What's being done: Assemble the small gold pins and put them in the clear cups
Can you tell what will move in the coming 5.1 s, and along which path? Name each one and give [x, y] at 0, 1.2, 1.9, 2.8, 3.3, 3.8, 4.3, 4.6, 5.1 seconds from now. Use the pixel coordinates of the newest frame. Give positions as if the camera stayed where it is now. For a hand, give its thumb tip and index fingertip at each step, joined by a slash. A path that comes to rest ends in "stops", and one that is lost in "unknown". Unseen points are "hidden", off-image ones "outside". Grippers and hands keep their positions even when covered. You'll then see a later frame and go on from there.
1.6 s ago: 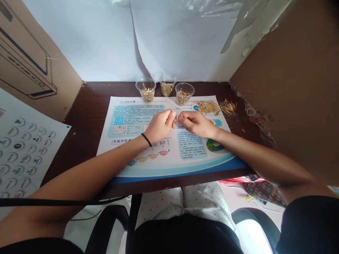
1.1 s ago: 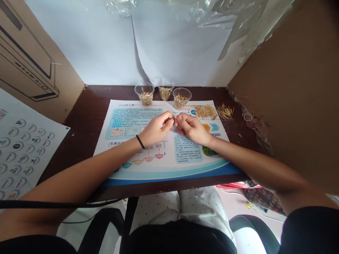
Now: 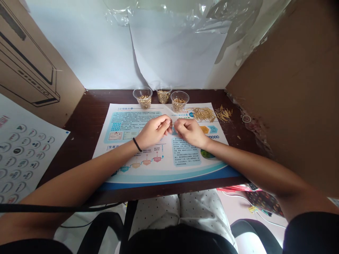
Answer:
right hand: [174, 123]/[180, 134] [171, 125]/[176, 135] [170, 121]/[173, 131] [170, 125]/[171, 130] [173, 121]/[171, 125] [174, 122]/[178, 131] [175, 122]/[182, 131] stops

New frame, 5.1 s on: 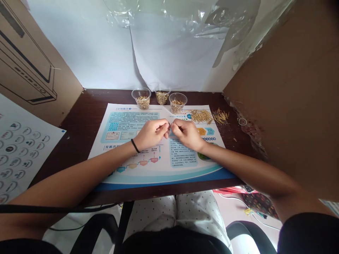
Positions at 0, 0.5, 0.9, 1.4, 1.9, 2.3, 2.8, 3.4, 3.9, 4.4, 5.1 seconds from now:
left hand: [168, 125]/[166, 135] [168, 124]/[167, 135] [166, 124]/[165, 135] [166, 125]/[162, 137] [167, 124]/[165, 133] [169, 126]/[170, 129] [165, 121]/[164, 130] stops
right hand: [171, 124]/[178, 133] [171, 121]/[174, 132] [170, 123]/[172, 133] [169, 126]/[175, 135] [169, 126]/[170, 134] [171, 124]/[171, 127] [170, 125]/[172, 131] [168, 126]/[171, 135] [169, 127]/[173, 134] [170, 125]/[176, 137] [170, 129]/[175, 138]

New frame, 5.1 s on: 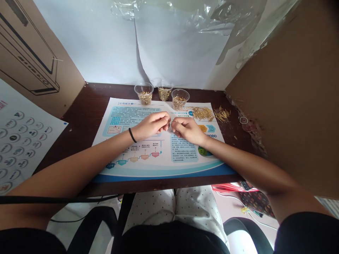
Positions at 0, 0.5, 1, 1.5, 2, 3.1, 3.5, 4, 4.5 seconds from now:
left hand: [170, 119]/[167, 126] [171, 120]/[169, 126] [169, 121]/[168, 128] [166, 122]/[168, 128] [169, 119]/[168, 126] [171, 127]/[174, 106] [171, 127]/[174, 106] [171, 125]/[172, 105] [168, 118]/[171, 110]
right hand: [172, 124]/[177, 133] [172, 125]/[177, 135] [172, 126]/[178, 134] [170, 124]/[178, 132] [171, 118]/[173, 122] [166, 124]/[172, 124] [166, 125]/[175, 125] [169, 119]/[171, 123] [170, 123]/[171, 126]

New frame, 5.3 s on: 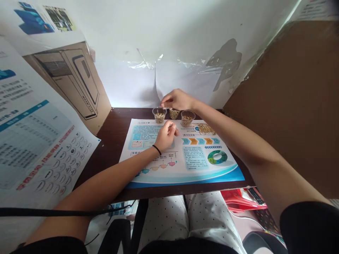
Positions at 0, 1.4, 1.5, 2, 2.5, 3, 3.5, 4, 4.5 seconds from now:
left hand: [175, 126]/[175, 129] [182, 132]/[180, 139] [182, 133]/[179, 139] [183, 132]/[179, 140] [184, 133]/[180, 140] [182, 135]/[180, 141] [181, 136]/[180, 143] [181, 136]/[180, 142] [186, 130]/[187, 131]
right hand: [164, 108]/[165, 111] [187, 129]/[188, 134] [187, 129]/[190, 136] [188, 131]/[193, 140] [188, 131]/[193, 141] [186, 135]/[192, 142] [186, 136]/[193, 142] [185, 136]/[190, 143] [188, 132]/[186, 134]

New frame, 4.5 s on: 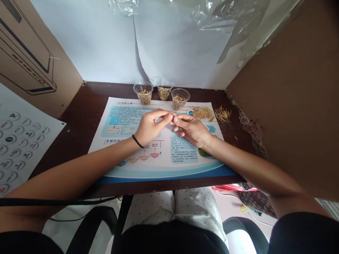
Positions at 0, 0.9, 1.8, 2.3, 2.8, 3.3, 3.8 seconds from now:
small gold pin: [174, 116] [177, 118] [173, 122] stops
left hand: [172, 115]/[174, 116] [171, 115]/[167, 125] [168, 121]/[165, 127] [168, 121]/[166, 127] [168, 122]/[166, 130] stops
right hand: [173, 119]/[172, 121] [178, 113]/[179, 116] [174, 119]/[180, 132] [173, 120]/[179, 132] [173, 121]/[179, 132] [173, 123]/[177, 132] [171, 120]/[175, 131]

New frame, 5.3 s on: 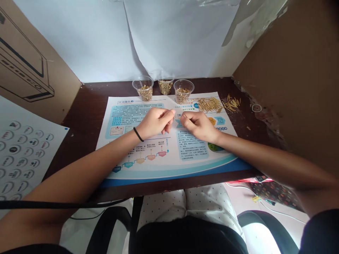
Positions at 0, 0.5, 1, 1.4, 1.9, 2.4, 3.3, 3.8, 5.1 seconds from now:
left hand: [175, 112]/[169, 126] [176, 114]/[170, 125] [175, 115]/[169, 126] [176, 114]/[171, 127] [177, 115]/[175, 125] [179, 115]/[177, 126] [174, 122]/[171, 129] [180, 121]/[178, 128] [179, 120]/[178, 123]
right hand: [180, 118]/[190, 127] [180, 116]/[190, 130] [179, 116]/[190, 128] [180, 114]/[189, 127] [181, 110]/[184, 123] [181, 110]/[186, 115] [179, 121]/[181, 123] [176, 123]/[181, 120] [185, 120]/[185, 123]

